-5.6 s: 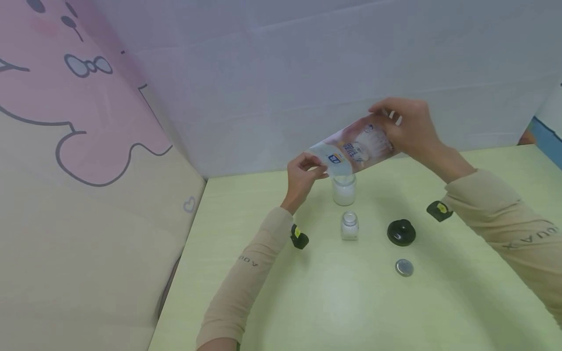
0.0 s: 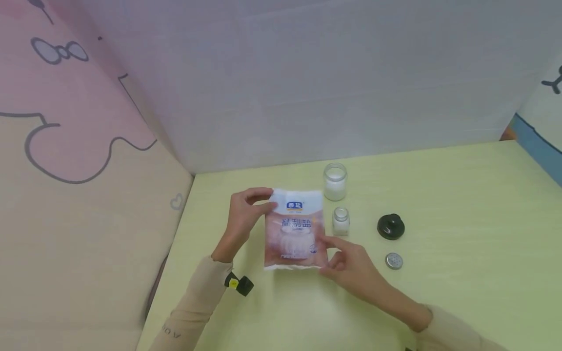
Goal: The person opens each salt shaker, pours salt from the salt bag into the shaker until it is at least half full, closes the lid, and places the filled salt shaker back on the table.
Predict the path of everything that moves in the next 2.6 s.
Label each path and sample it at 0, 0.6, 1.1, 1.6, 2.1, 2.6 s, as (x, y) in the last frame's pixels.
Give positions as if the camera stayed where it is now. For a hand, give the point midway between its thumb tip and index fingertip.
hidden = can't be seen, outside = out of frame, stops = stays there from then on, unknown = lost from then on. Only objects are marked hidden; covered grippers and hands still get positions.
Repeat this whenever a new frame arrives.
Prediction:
pink and white salt bag: (295, 229) (289, 233) (288, 238) stops
left hand: (273, 198) (270, 215) (269, 223) (270, 214) (296, 218) (321, 222)
right hand: (317, 254) (312, 255) (310, 261) (325, 270) (369, 272) (390, 261)

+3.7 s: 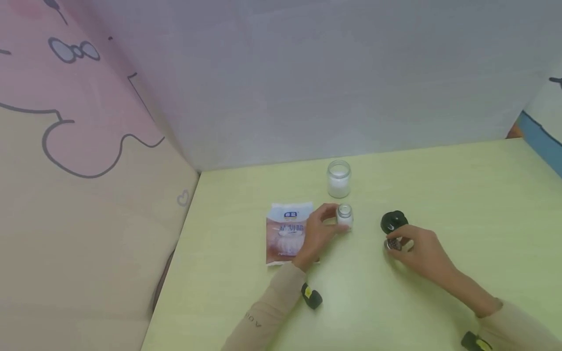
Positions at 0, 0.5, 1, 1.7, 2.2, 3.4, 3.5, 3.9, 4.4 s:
silver metal shaker lid: (393, 244) (369, 213) (347, 208) stops
right hand: (386, 246) (363, 217) (343, 211) (340, 212) stops

